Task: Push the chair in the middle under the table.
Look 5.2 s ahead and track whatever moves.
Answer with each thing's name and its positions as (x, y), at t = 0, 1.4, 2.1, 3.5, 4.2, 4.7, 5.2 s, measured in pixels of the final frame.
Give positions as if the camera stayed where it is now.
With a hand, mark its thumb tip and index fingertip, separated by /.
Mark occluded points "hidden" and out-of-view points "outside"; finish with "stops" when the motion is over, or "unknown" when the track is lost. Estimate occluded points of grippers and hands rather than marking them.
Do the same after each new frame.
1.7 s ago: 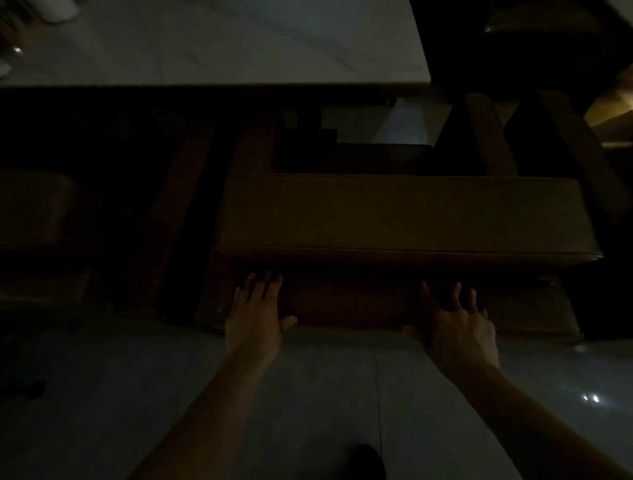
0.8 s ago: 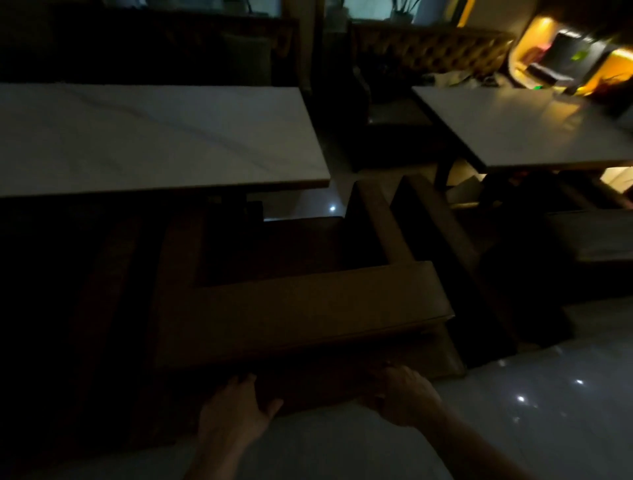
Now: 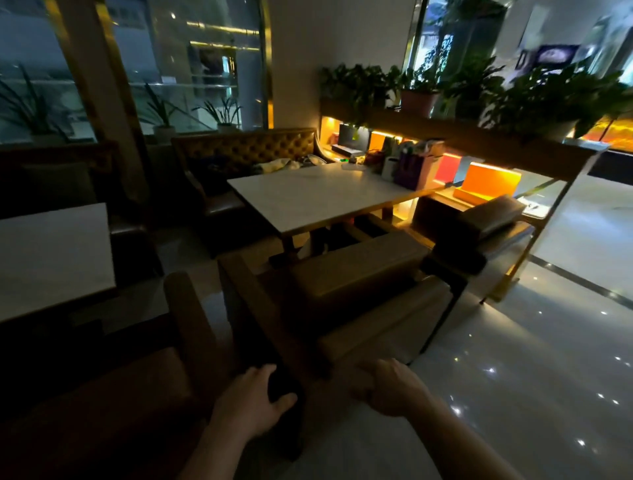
brown leather armchair: (341, 287) (357, 277) (358, 278) (349, 291) (350, 287) (347, 283) (344, 282)
left hand: (297, 389)/(277, 359) (386, 319)/(358, 295) (383, 328)/(357, 311) (367, 352)/(340, 330) (364, 346)/(337, 325) stops
right hand: (355, 393)/(354, 367) (410, 308)/(397, 282) (410, 312)/(391, 295) (404, 337)/(379, 313) (399, 331)/(375, 309) (397, 329)/(375, 305) (397, 327)/(376, 300)

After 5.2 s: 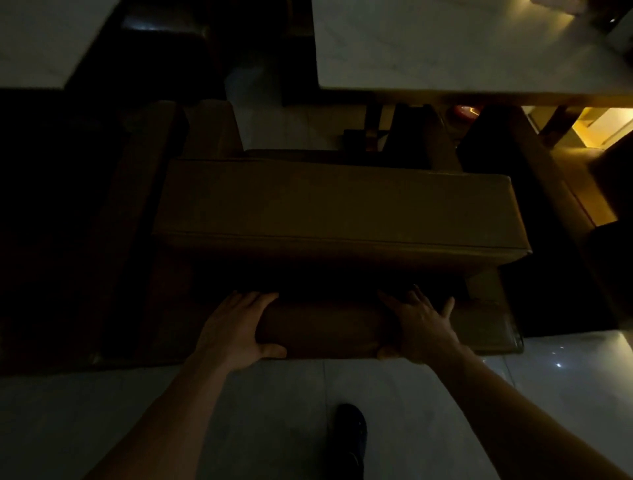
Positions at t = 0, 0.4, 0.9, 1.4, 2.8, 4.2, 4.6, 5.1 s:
brown leather armchair: (336, 223) (337, 222) (342, 222) (344, 221) (330, 206) stops
left hand: (290, 350)/(277, 287) (291, 347)/(275, 283) (298, 343)/(282, 283) (298, 342)/(282, 283) outside/(292, 342) outside outside outside
right hand: (377, 351)/(380, 280) (374, 348)/(387, 286) (384, 340)/(390, 281) (385, 340)/(391, 281) (449, 455)/(458, 353) outside outside outside

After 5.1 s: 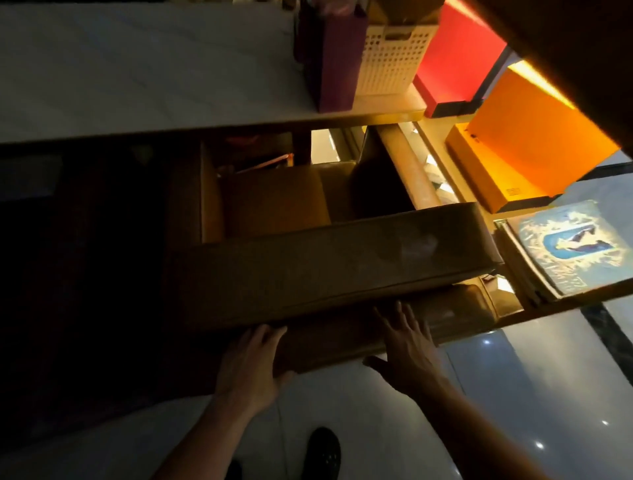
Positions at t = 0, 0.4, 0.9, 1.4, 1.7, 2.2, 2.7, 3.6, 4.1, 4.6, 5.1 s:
brown leather armchair: (331, 267) (334, 260) (338, 253) (326, 258) (301, 279) (277, 315) (274, 288) (278, 272) (282, 272) (276, 272) (275, 274)
left hand: (297, 365)/(284, 319) (293, 376)/(273, 323) (289, 370)/(269, 321) (272, 381)/(255, 334) (227, 411)/(213, 358) outside/(169, 425) (186, 435)/(169, 381) (201, 403)/(183, 353) stops
right hand: (361, 357)/(376, 299) (351, 358)/(373, 296) (348, 357)/(365, 298) (335, 369)/(351, 310) (296, 401)/(319, 340) (264, 460)/(286, 391) (260, 417)/(281, 353) (272, 390)/(295, 335) (262, 392)/(299, 338) (263, 391)/(298, 333) (262, 389)/(302, 349)

